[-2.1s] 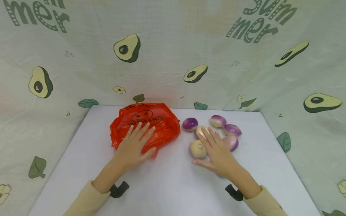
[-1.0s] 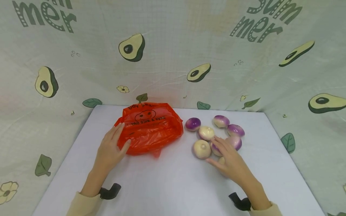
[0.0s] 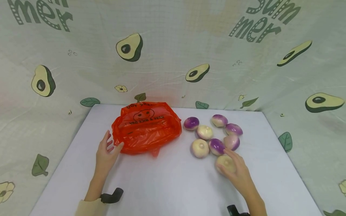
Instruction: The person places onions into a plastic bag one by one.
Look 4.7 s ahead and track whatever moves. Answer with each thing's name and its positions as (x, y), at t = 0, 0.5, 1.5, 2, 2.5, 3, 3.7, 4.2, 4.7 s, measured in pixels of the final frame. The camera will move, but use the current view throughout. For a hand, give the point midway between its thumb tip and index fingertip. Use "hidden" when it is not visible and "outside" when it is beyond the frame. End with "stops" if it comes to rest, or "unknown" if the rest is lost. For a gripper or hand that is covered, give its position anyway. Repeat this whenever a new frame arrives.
cream and purple onion: (225, 165) (225, 165) (226, 166) (226, 165) (226, 164) (226, 164) (224, 164) (220, 158) (203, 146)
left hand: (114, 137) (115, 140) (120, 147) (124, 146) (123, 145) (126, 144) (125, 148) stops
right hand: (224, 160) (230, 164) (233, 166) (232, 165) (232, 165) (232, 165) (230, 165) (225, 159) (208, 146)

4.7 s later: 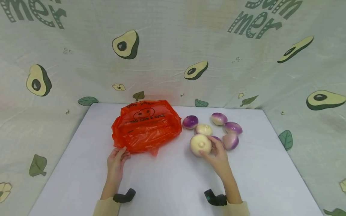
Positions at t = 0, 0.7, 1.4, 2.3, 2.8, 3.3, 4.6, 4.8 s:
cream and purple onion: (201, 145) (179, 135) (160, 132) (139, 136) (136, 139) (140, 139) (142, 138) (142, 138)
right hand: (206, 145) (181, 134) (160, 131) (136, 136) (134, 139) (138, 137) (174, 139) (181, 140)

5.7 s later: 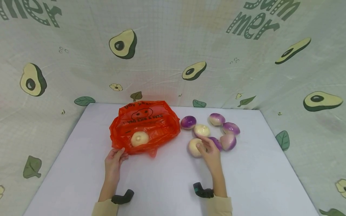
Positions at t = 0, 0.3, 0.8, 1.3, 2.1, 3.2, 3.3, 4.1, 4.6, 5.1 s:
cream and purple onion: (196, 148) (197, 147) (199, 147) (198, 147) (199, 147) (188, 137) (186, 135) (173, 129) (166, 128) (160, 127)
right hand: (201, 142) (202, 144) (202, 147) (200, 148) (200, 148) (189, 138) (187, 137) (173, 130) (165, 129) (157, 128)

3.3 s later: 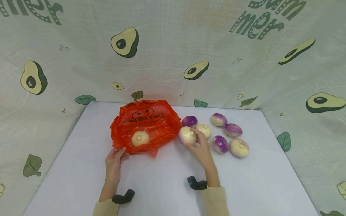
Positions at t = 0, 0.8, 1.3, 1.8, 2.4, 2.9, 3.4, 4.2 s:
cream and purple onion: (188, 136) (175, 129) (168, 128) (161, 127) (153, 129) (149, 132) (146, 137) (141, 141)
right hand: (188, 137) (174, 130) (166, 129) (158, 128) (150, 128) (146, 132) (142, 138) (138, 141)

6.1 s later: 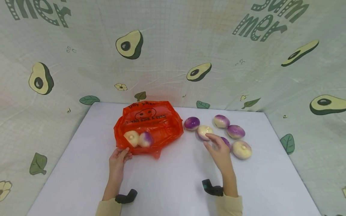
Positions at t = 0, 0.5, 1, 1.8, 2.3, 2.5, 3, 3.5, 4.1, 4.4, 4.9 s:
purple-topped onion: (225, 144) (225, 144) (223, 145) (223, 144) (221, 145) (219, 146) (207, 147) (199, 145) (186, 131) (178, 127) (166, 124)
right hand: (207, 140) (218, 142) (224, 143) (224, 145) (222, 145) (221, 145) (210, 147) (202, 145) (189, 131) (180, 127) (166, 123)

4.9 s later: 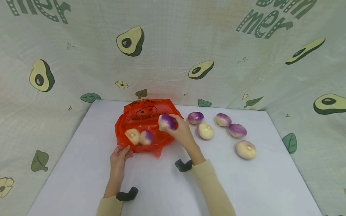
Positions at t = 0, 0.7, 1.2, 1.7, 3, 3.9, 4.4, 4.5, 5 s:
purple-topped onion: (167, 123) (161, 129) (160, 133) (164, 131) stops
right hand: (167, 121) (159, 126) (163, 128) (170, 125) (239, 141) (262, 150) (261, 152) (260, 151) (255, 149)

